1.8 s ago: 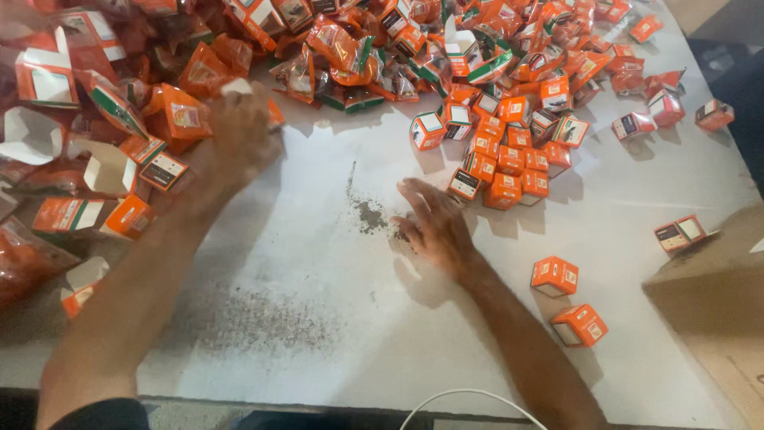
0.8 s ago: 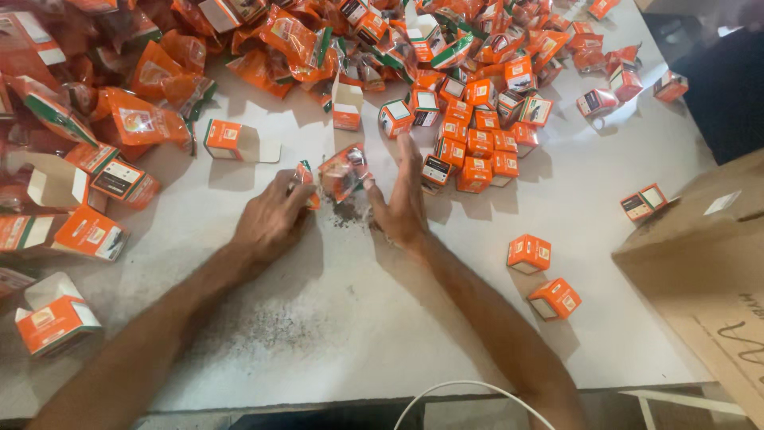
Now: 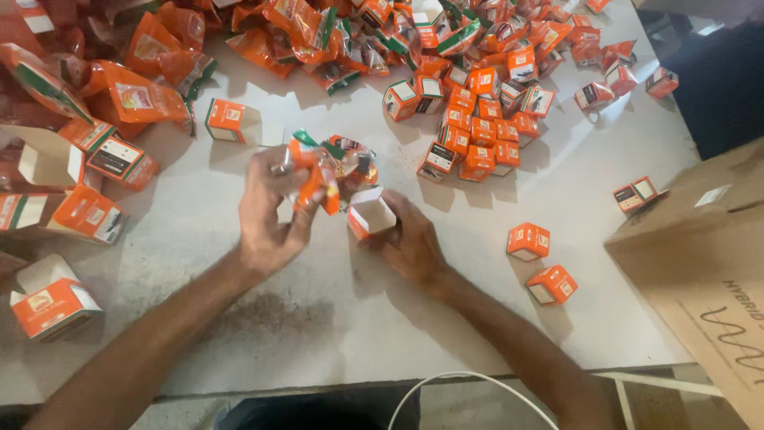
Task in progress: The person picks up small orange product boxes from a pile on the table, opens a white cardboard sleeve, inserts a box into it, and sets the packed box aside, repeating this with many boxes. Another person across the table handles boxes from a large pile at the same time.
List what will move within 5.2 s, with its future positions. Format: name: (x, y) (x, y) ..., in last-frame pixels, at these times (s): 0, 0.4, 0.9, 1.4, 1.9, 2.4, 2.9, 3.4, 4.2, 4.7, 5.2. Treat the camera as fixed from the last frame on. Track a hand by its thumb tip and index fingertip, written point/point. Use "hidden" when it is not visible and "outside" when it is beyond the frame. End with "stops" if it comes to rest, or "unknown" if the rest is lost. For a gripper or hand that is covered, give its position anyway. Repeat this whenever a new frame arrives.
small orange carton: (371, 215) (378, 212) (369, 226) (357, 214) (358, 216) (372, 223) (365, 222) (411, 183) (423, 182) stops
small orange carton: (233, 122) (233, 122) (233, 122) (233, 122) (233, 122) (233, 122) (233, 122) (275, 126) (371, 211) (379, 217) (368, 213)
orange and green plastic packet: (314, 173) (368, 221) (366, 227) hidden hidden hidden hidden hidden hidden hidden hidden
orange and green plastic packet: (355, 164) (355, 164) (355, 164) (355, 164) (355, 164) (355, 164) (355, 164) (355, 164) (336, 198) (376, 208) (365, 216)
left hand: (315, 196)/(301, 176) (352, 235)/(354, 229) (367, 238)/(362, 219) (361, 215)/(358, 187) (353, 210)/(349, 210) (356, 243)/(360, 219) (351, 246)/(348, 237) (277, 156)/(270, 118) (336, 216)/(331, 185) (368, 242)/(379, 214) (361, 214)/(352, 189)
right hand: (366, 233)/(387, 191) (358, 251)/(375, 206) (355, 254)/(369, 203) (357, 245)/(375, 207) (359, 243)/(365, 215) (367, 244)/(386, 211) (360, 244)/(377, 200) (374, 223)/(406, 181) (373, 233)/(383, 201) (376, 244)/(378, 209) (368, 245)/(388, 201)

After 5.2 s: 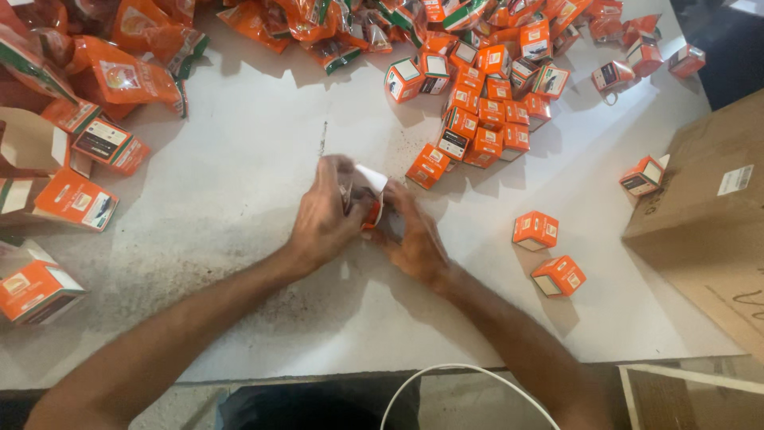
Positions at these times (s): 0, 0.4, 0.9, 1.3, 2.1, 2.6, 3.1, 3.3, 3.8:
small orange carton: (369, 199) (363, 203) (365, 213) (373, 213) (381, 90) hidden hidden hidden hidden
closed small orange box: (535, 229) (535, 229) (535, 229) (535, 229) (535, 229) (571, 232) (588, 218) stops
closed small orange box: (557, 276) (557, 276) (557, 276) (557, 276) (557, 276) (589, 282) (609, 250) stops
bunch of closed orange boxes: (488, 113) (488, 113) (488, 113) (488, 113) (493, 114) (590, 137) stops
left hand: (361, 200)/(352, 174) (349, 202)/(361, 194) (352, 220)/(370, 202) (361, 226)/(365, 214) (311, 164)/(312, 147) (308, 158)/(307, 144) (312, 156)/(312, 145) (316, 157)/(317, 148) (327, 161)/(321, 142)
right hand: (368, 232)/(389, 187) (369, 231)/(368, 198) (368, 231)/(387, 204) (369, 230)/(389, 198) (374, 108)/(396, 69) (477, 137)/(514, 96) (480, 193)/(492, 166) (493, 146)/(509, 124) outside

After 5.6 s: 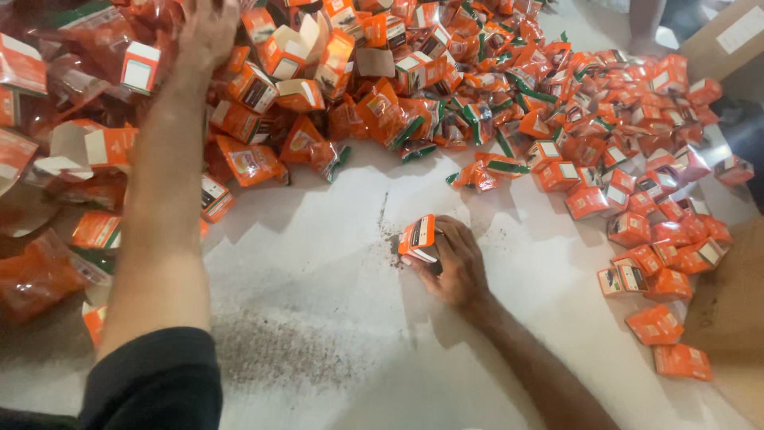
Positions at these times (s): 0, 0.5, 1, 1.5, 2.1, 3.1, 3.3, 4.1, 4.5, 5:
small orange carton: (419, 239) (422, 244) (450, 248) (426, 310) (428, 323) (421, 325) (414, 325) (423, 330) (424, 323) (582, 239)
small orange carton: hidden hidden (379, 335) (404, 316) (404, 316) (404, 316) (404, 316) (404, 316) (404, 316) (462, 353)
orange and green plastic packet: hidden hidden hidden (373, 190) (437, 335) (416, 327) hidden hidden hidden hidden
left hand: (255, 1)/outside (349, 30)/(327, 58) (391, 216)/(393, 201) (370, 206)/(375, 183) (425, 351)/(430, 319) (412, 305)/(420, 313) (416, 318)/(410, 316) (414, 348)/(420, 333) (401, 352)/(422, 325) (417, 304)/(452, 286)
right hand: (407, 257)/(418, 231) (413, 259)/(433, 238) (432, 264)/(451, 229) (425, 335)/(436, 292) (414, 356)/(430, 319) (420, 350)/(426, 319) (417, 351)/(428, 326) (415, 347)/(446, 321) (424, 333)/(446, 295) (423, 333)/(439, 291)

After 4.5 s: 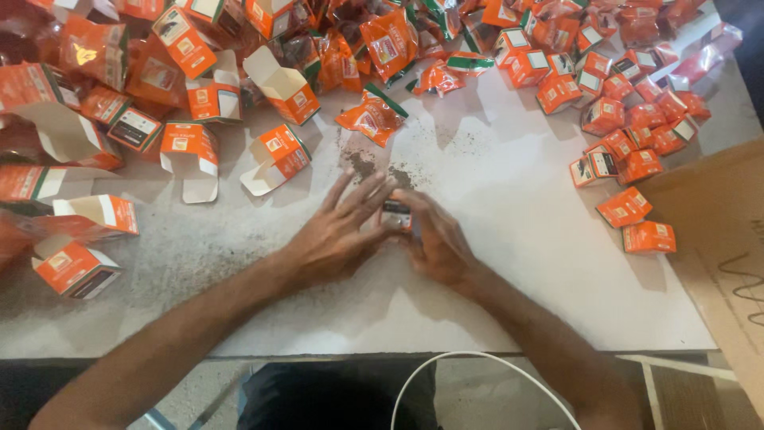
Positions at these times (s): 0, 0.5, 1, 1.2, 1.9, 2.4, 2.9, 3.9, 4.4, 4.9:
small orange carton: (396, 216) (543, 109) stops
small orange carton: (279, 156) (414, 216) (403, 201) (405, 224) (401, 215) (393, 208) (390, 211) (439, 167) (516, 101) (516, 101)
small orange carton: (284, 90) (284, 90) (284, 90) (284, 90) (284, 90) (284, 90) (284, 90) (284, 90) (428, 179) (399, 199)
orange and green plastic packet: (372, 116) (372, 116) (366, 150) (379, 212) (400, 216) (396, 213) hidden hidden hidden hidden
left hand: (376, 244)/(392, 215) (385, 196)/(414, 169) (363, 161)/(368, 135) (363, 231)/(368, 224) (396, 222)/(399, 214) (390, 205)/(380, 194) (389, 199)/(388, 194) (359, 180)/(355, 147) (384, 188)/(403, 136) (360, 167)/(368, 140)
right hand: (398, 226)/(412, 183) (398, 227)/(409, 186) (402, 229)/(414, 191) (387, 238)/(397, 204) (387, 241)/(400, 192) (391, 234)/(406, 194) (391, 234)/(399, 202) (423, 199)/(445, 169) (404, 208)/(422, 170) (395, 225)/(411, 191)

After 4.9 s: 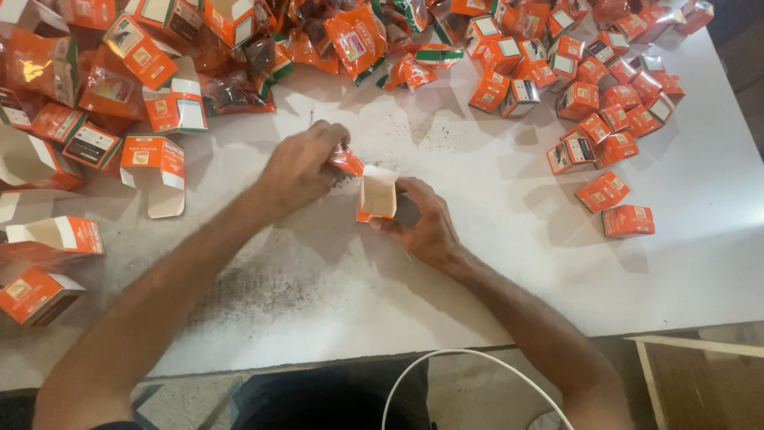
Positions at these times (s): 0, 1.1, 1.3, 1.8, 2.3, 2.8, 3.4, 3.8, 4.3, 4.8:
small orange carton: (377, 197) (372, 199) (371, 200) (373, 208) (379, 209) (431, 150) (495, 115) stops
small orange carton: (174, 104) (174, 104) (174, 104) (174, 104) (174, 104) (180, 100) (395, 198) (381, 210) (394, 214) (379, 212)
small orange carton: (153, 167) (153, 167) (153, 167) (153, 167) (153, 167) (130, 171) (212, 182) stops
orange and green plastic packet: (346, 161) (372, 202) hidden hidden hidden hidden hidden hidden hidden hidden
orange and green plastic packet: (235, 93) (235, 93) (235, 93) (235, 93) (235, 93) (235, 93) (235, 93) (292, 128) (386, 211) (379, 215)
left hand: (336, 167)/(342, 138) (374, 196)/(374, 185) (366, 202)/(379, 186) (369, 214)/(375, 189) (372, 221)/(368, 211) (248, 143)/(205, 92) (341, 201)/(354, 143) (279, 144)/(281, 122) (370, 230)/(383, 202) (369, 207)/(364, 184)
right hand: (376, 223)/(390, 187) (371, 228)/(390, 187) (375, 228)/(377, 192) (371, 228)/(385, 196) (373, 226)/(396, 189) (406, 179)/(453, 140) (381, 222)/(399, 183) (369, 232)/(379, 195) (374, 240)/(383, 198) (371, 241)/(381, 189)

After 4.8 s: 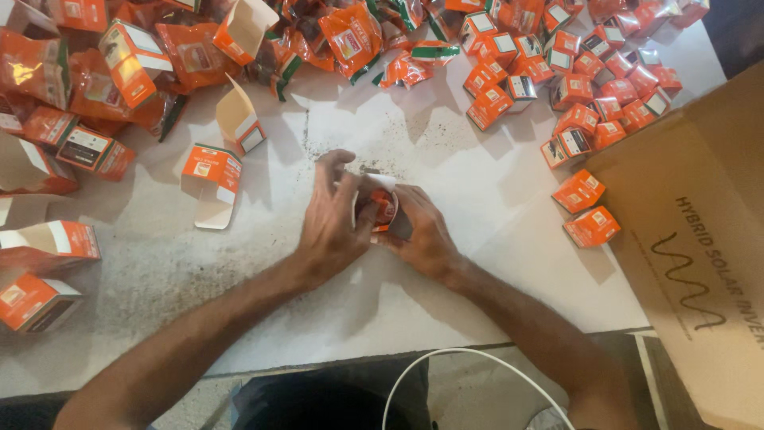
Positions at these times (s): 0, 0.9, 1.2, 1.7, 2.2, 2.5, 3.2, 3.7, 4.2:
small orange carton: (380, 208) (372, 211) (379, 221) (379, 216) (477, 119) stops
small orange carton: (240, 121) (240, 121) (240, 121) (240, 121) (316, 136) (421, 175) (384, 199) (381, 201) (377, 200)
orange and green plastic packet: (413, 66) (413, 66) (413, 66) (413, 66) (413, 66) (424, 62) (347, 198) (379, 199) (373, 200)
left hand: (370, 204)/(365, 180) (371, 198)/(370, 198) (374, 237)/(382, 212) (366, 242)/(376, 225) (326, 172)/(316, 153) (407, 104)/(413, 76) (341, 206)/(341, 189) (377, 231)/(387, 202) (375, 193)/(368, 184)
right hand: (372, 238)/(381, 185) (374, 236)/(385, 207) (376, 236)/(401, 203) (376, 235)/(391, 199) (379, 220)/(407, 158) (398, 197)/(417, 160) (378, 227)/(386, 190) (378, 233)/(379, 194) (372, 229)/(390, 187)

